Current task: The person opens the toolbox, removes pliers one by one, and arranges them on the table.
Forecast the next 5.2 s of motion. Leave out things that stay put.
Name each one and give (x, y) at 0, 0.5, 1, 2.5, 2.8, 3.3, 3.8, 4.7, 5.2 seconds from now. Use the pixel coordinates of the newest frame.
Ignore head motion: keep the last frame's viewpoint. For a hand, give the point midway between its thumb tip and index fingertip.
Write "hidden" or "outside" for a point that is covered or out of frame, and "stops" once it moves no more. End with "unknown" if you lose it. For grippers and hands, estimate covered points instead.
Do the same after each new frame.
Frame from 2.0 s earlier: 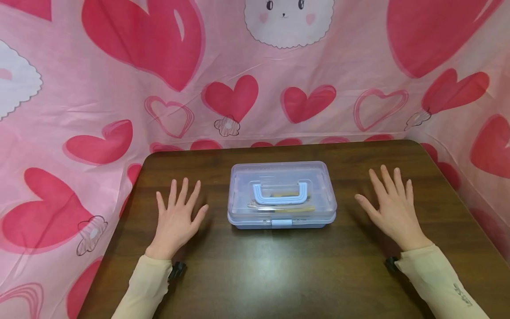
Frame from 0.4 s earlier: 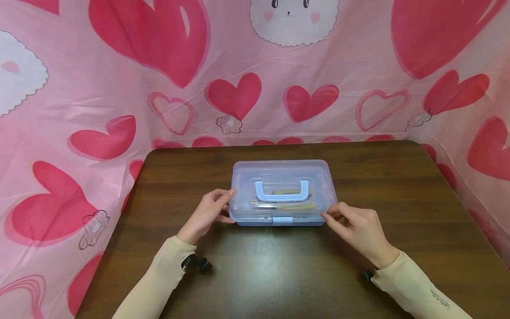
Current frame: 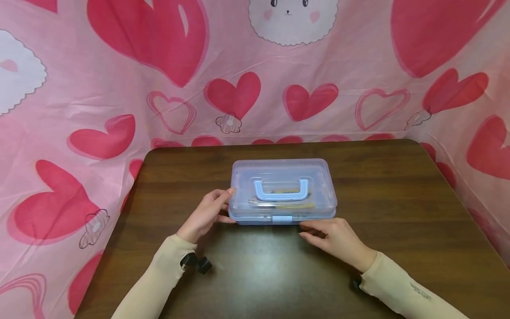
left hand: (233, 194) (233, 195) (233, 195) (233, 194) (233, 195) (233, 195) (231, 194) (235, 205) (232, 208)
right hand: (302, 234) (290, 229) (288, 226) (293, 243) (290, 238) (290, 236) (307, 235) (338, 206) (333, 204)

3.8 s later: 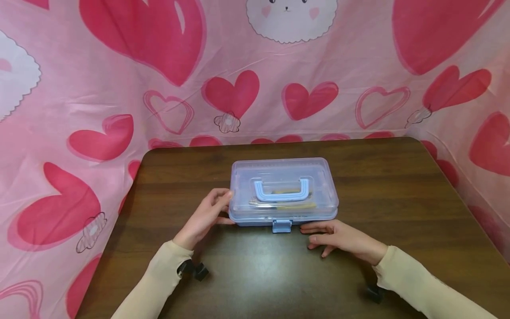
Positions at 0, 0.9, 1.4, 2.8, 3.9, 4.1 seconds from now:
left hand: (230, 195) (235, 207) (232, 209) (224, 168) (223, 141) (226, 143)
right hand: (308, 236) (339, 206) (334, 204) (340, 166) (336, 138) (333, 136)

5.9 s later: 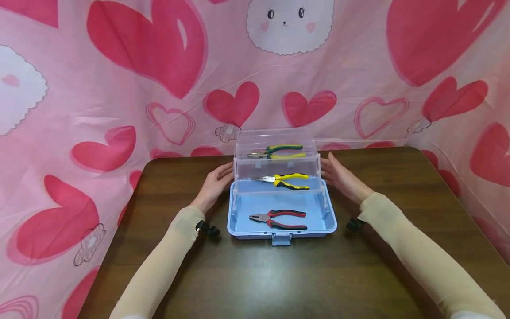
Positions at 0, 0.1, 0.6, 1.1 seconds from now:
left hand: (233, 168) (232, 171) (228, 194) (231, 202)
right hand: (324, 156) (324, 156) (327, 150) (304, 149)

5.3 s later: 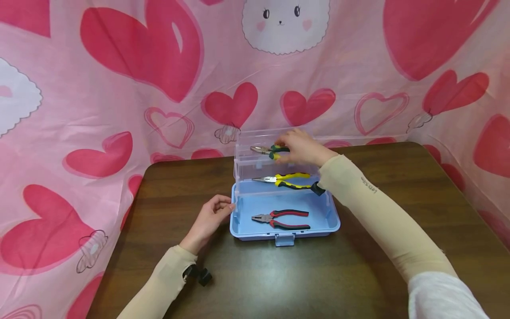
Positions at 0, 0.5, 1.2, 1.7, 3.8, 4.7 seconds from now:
green and yellow pliers: (276, 152) (279, 161) (298, 159) (325, 161) (412, 186) (413, 189)
right hand: (276, 154) (278, 163) (302, 161) (330, 165) (421, 193) (420, 186)

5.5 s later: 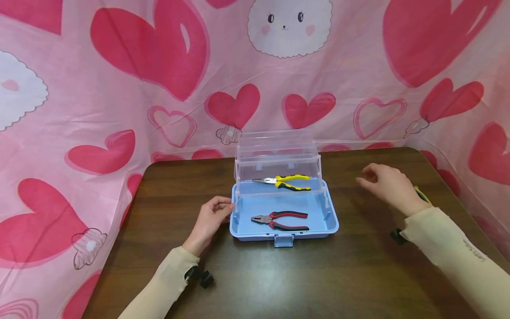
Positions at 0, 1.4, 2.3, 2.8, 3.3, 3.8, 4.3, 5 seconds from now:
yellow and black needle-nose pliers: (283, 182) (282, 182) (282, 182) (284, 180) (289, 178) (304, 175) (328, 175) (363, 186)
right hand: (362, 179) (286, 184) (284, 185) (286, 182) (292, 181) (309, 178) (334, 179) (368, 190)

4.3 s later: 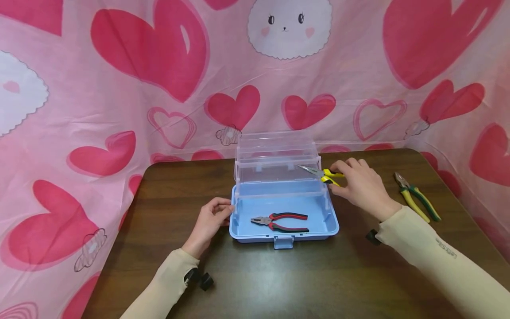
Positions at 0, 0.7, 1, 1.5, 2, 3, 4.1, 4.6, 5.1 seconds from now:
yellow and black needle-nose pliers: (328, 176) (363, 188) (375, 191) (380, 195) stops
right hand: (334, 180) (368, 192) (379, 197) (387, 206) (387, 205) (384, 196) (339, 205) (312, 217) (291, 226)

